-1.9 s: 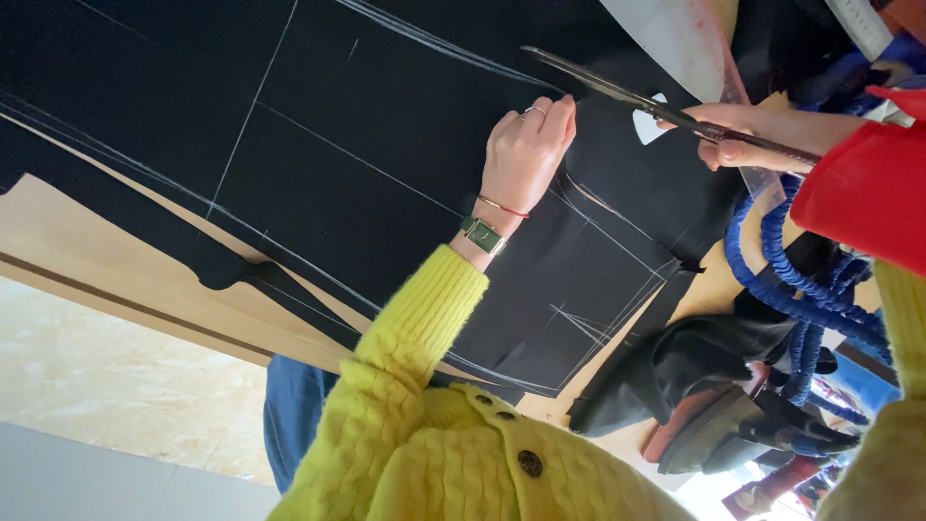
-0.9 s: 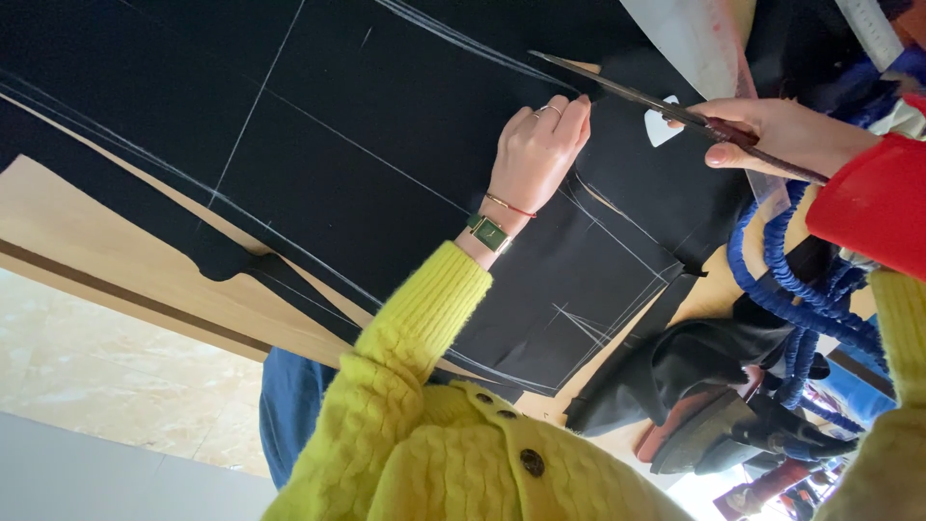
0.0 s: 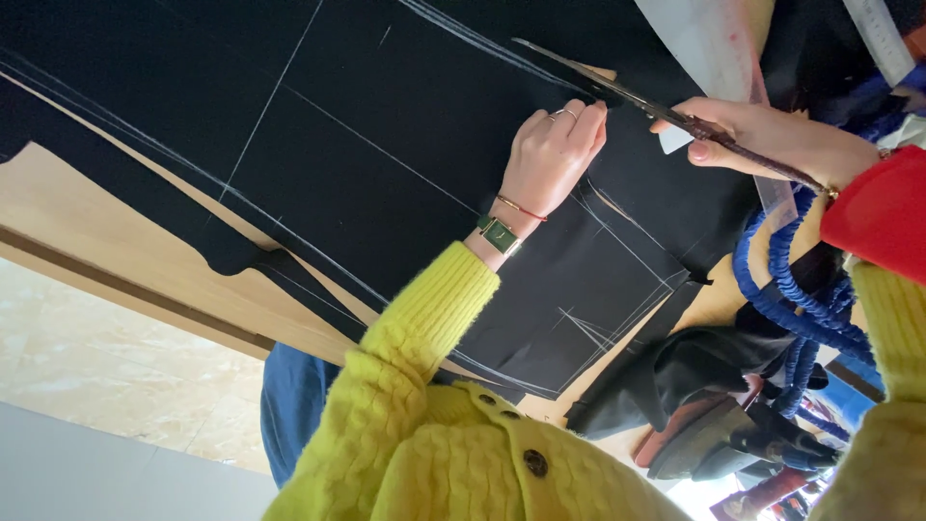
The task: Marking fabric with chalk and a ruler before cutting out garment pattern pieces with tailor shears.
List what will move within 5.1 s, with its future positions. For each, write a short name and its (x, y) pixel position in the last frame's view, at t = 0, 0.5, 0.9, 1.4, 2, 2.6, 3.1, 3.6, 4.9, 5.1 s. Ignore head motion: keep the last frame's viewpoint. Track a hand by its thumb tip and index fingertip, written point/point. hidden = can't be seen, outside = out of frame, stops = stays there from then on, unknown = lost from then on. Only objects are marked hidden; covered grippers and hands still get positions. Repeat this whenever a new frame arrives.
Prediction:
tailor shears: (668, 114) (664, 113) (654, 107) (627, 97) (621, 95) (586, 77) (563, 65) (550, 55) (482, 32) (475, 27)
left hand: (602, 112)/(595, 115) (604, 114)/(599, 113) (605, 118)/(599, 115) (603, 115)/(596, 119) (600, 117)/(596, 122) (597, 121)/(587, 127) (591, 118)/(581, 125) (588, 128)/(579, 136) (465, 199)/(482, 114) (464, 199)/(481, 114)
right hand: (680, 160)/(659, 133) (671, 148)/(664, 143) (662, 147)/(653, 135) (636, 132)/(628, 136) (632, 123)/(667, 138) (589, 110)/(634, 117) (563, 97)/(616, 101) (547, 80)/(607, 104) (480, 65)/(535, 83) (475, 59)/(524, 73)

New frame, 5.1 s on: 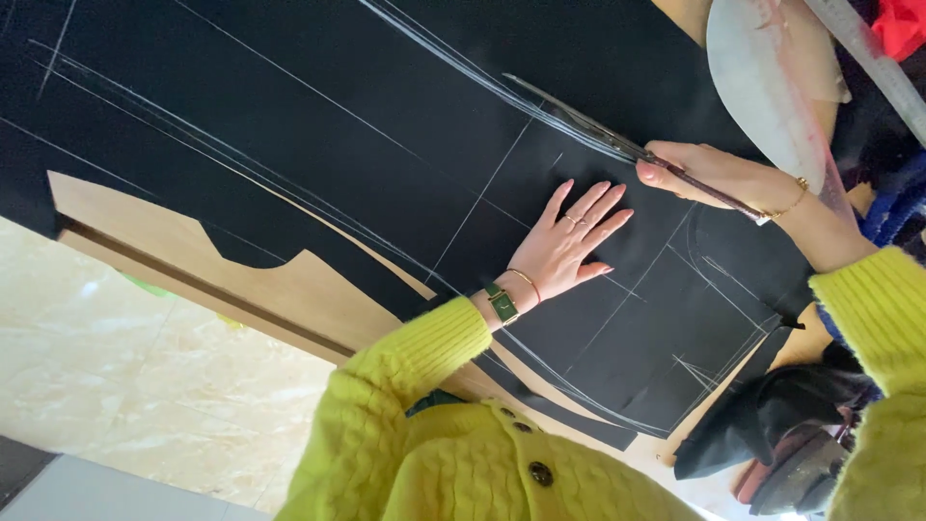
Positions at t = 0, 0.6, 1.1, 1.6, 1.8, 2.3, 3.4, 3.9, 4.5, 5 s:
tailor shears: (634, 151) (604, 138) (592, 131) (564, 115) (555, 113) (533, 95) (474, 48) (438, 23) (415, 7) outside
right hand: (636, 173)/(673, 180) (609, 157)/(649, 166) (591, 149)/(634, 164) (564, 137)/(608, 155) (557, 133)/(596, 154) (539, 116)/(579, 134) (487, 61)/(523, 84) (437, 38)/(480, 77) (406, 12)/(452, 66) outside/(411, 14)

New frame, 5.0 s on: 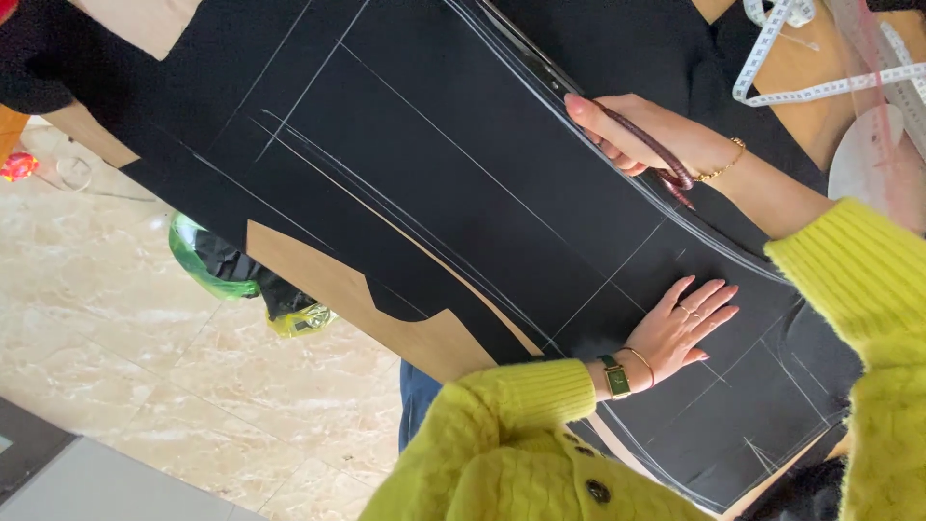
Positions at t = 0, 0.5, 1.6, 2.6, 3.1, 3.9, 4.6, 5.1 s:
tailor shears: (567, 90) (544, 61) (514, 30) (584, 155) (725, 378) (588, 427) (362, 434) (468, 367)
left hand: (705, 357)/(739, 306) (706, 356)/(739, 306) (707, 355)/(740, 305) (708, 354)/(735, 307) (688, 362)/(710, 326) outside outside (426, 295)/(379, 245)
right hand: (568, 112)/(610, 136) (544, 77)/(573, 117) (507, 43)/(548, 85) (595, 165)/(604, 210) (752, 432)/(683, 414) (614, 465)/(571, 444) (377, 475)/(355, 452) (474, 399)/(438, 375)

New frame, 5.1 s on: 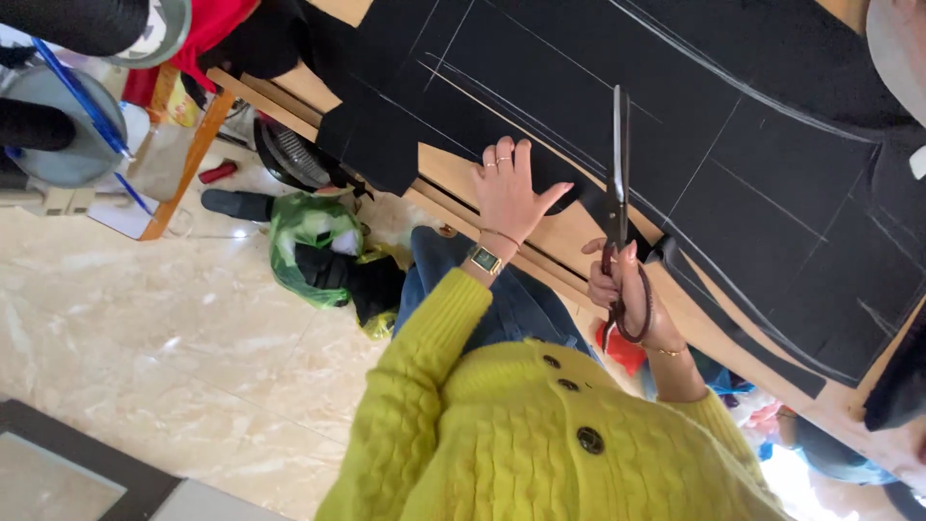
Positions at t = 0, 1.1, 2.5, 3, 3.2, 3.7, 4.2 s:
tailor shears: (618, 224) (458, 138) (363, 92) (370, 100) (373, 102) (384, 61) (387, 47)
long black fabric offcut strip: (456, 130) (388, 83) (362, 46) stops
left hand: (564, 184)/(524, 146) (409, 107)/(389, 57) (370, 58)/(373, 38) stops
right hand: (633, 242)/(587, 248) (477, 149)/(452, 144) (352, 97)/(333, 116) (356, 104)/(341, 126) (361, 108)/(344, 134) (378, 66)/(351, 94) (384, 54)/(353, 85)

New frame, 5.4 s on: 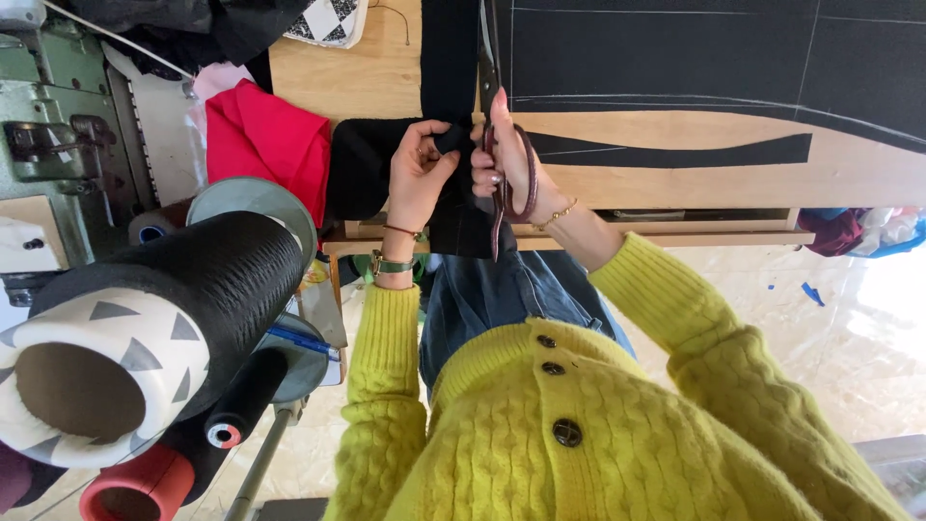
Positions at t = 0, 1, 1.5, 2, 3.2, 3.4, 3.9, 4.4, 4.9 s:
tailor shears: (492, 90) (487, 40) (486, 32) (484, 20) (617, 162) (674, 153) (719, 134) (737, 153) (748, 175)
long black fabric offcut strip: (451, 142) (448, 146) (447, 147) (446, 146) (405, 66) (426, 8) (490, 67) (500, 83) hidden
left hand: (456, 152)/(448, 130) (457, 154)/(449, 133) (456, 154)/(449, 133) (456, 154)/(448, 133) (373, 62)/(352, 39) outside (651, 155)/(657, 114) (597, 134)/(590, 120) unknown
right hand: (503, 89)/(480, 140) (500, 37)/(477, 94) (497, 33)/(482, 91) (488, 22)/(481, 80) (634, 176)/(603, 199) (690, 171)/(655, 190) (724, 160)/(714, 167) (743, 179)/(726, 183) (754, 197)/(730, 210)

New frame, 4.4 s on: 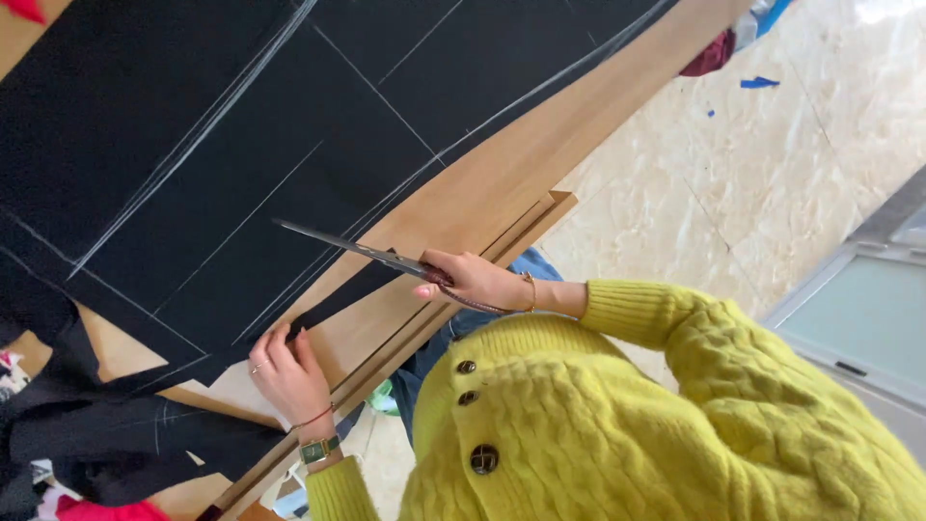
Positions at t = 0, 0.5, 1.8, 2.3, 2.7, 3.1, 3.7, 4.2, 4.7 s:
tailor shears: (405, 265) (420, 284) (522, 170) (576, 132) (613, 141) (735, 114) (730, 96) (732, 93) (731, 85)
chalk-marked black fabric panel: (354, 113) (354, 113) (408, 77) (424, 68) (394, 97) (390, 106) stops
long black fabric offcut strip: (166, 412) hidden (155, 432) stops
right hand: (416, 294)/(429, 279) (427, 314)/(444, 305) (536, 197)/(534, 198) (591, 157)/(590, 170) (629, 166)/(604, 172) (776, 112)/(702, 134) (782, 81)/(706, 115) (796, 73)/(705, 121) (779, 78)/(710, 108)

